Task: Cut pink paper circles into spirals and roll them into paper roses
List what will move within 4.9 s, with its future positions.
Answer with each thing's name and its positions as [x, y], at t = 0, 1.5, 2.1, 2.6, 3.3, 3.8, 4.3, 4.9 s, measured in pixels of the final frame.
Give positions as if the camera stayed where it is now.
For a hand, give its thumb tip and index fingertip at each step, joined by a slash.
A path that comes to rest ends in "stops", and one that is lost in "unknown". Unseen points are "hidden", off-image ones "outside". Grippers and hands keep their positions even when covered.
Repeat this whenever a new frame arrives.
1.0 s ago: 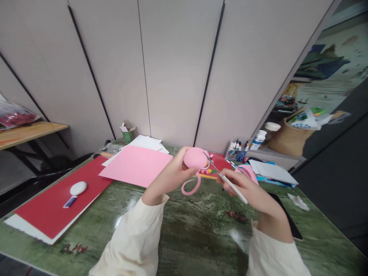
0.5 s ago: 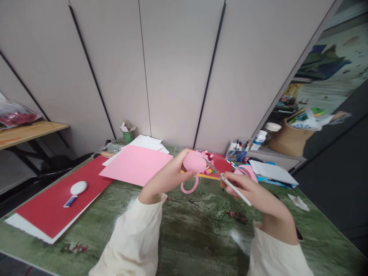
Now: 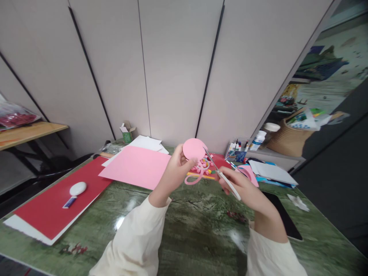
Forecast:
pink paper circle with spiral strip: [194, 151] [192, 155] [194, 156] [193, 159] [195, 157] [196, 157] [195, 160] [197, 151]
left hand: [196, 158]/[194, 149] [194, 161]/[195, 152] [196, 164]/[198, 154] [194, 167]/[200, 156] [202, 164]/[201, 151] [200, 166]/[201, 151] [198, 171]/[201, 155] [202, 160]/[198, 150]

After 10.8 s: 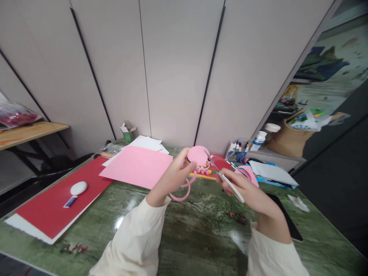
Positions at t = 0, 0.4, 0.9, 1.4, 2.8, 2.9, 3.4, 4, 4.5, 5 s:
pink paper circle with spiral strip: [198, 156] [198, 155] [197, 157] [197, 157] [197, 162] [197, 163] [198, 152] [202, 157] [205, 161] [203, 161]
white-handled scissors: [223, 177] [223, 177] [222, 178] [223, 177] [223, 180] [223, 180] [218, 176] [220, 184] [221, 187] [220, 187]
left hand: [197, 163]/[201, 156] [195, 160]/[199, 154] [200, 163]/[201, 157] [198, 162]/[199, 156] [197, 168]/[204, 165] [197, 168]/[203, 167] [199, 159]/[199, 153] [201, 160]/[197, 170] [202, 163]/[199, 172] [202, 162]/[199, 173]
right hand: [220, 182]/[220, 186] [220, 182]/[221, 186] [218, 183]/[218, 186] [218, 183]/[220, 186] [220, 186]/[221, 190] [220, 186]/[223, 191] [213, 180]/[215, 186] [215, 188]/[214, 193] [217, 190]/[214, 196] [218, 191]/[217, 199]

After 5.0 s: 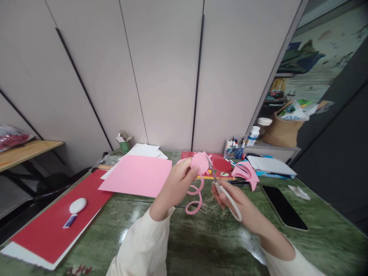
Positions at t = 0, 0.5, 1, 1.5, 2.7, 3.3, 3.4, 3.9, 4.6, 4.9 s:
left hand: [198, 165]/[197, 175] [196, 165]/[195, 175] [199, 163]/[196, 170] [199, 167]/[196, 174] [195, 165]/[193, 172] [196, 167]/[194, 172] [195, 167]/[190, 174] [192, 164]/[188, 171] [200, 167]/[203, 165] [200, 169]/[202, 173]

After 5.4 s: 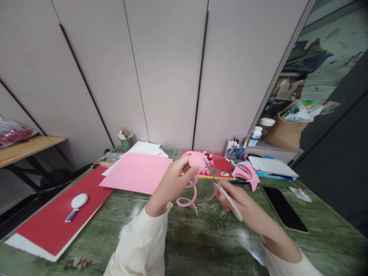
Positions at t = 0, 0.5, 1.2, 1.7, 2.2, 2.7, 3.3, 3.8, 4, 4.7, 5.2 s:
left hand: [198, 167]/[201, 168] [196, 164]/[200, 165] [197, 165]/[197, 174] [194, 170]/[198, 175] [203, 165]/[203, 176] [205, 172]/[204, 181] [202, 168]/[199, 178] [199, 168]/[197, 177] [198, 167]/[195, 177] stops

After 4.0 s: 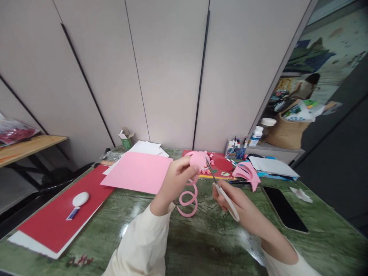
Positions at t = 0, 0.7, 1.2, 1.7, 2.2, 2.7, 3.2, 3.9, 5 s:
left hand: [198, 166]/[195, 176] [197, 166]/[194, 175] [196, 167]/[196, 174] [193, 165]/[187, 175] [190, 161]/[186, 172] [202, 167]/[200, 173] [201, 169]/[200, 173] [197, 165]/[191, 173] [199, 168]/[193, 175]

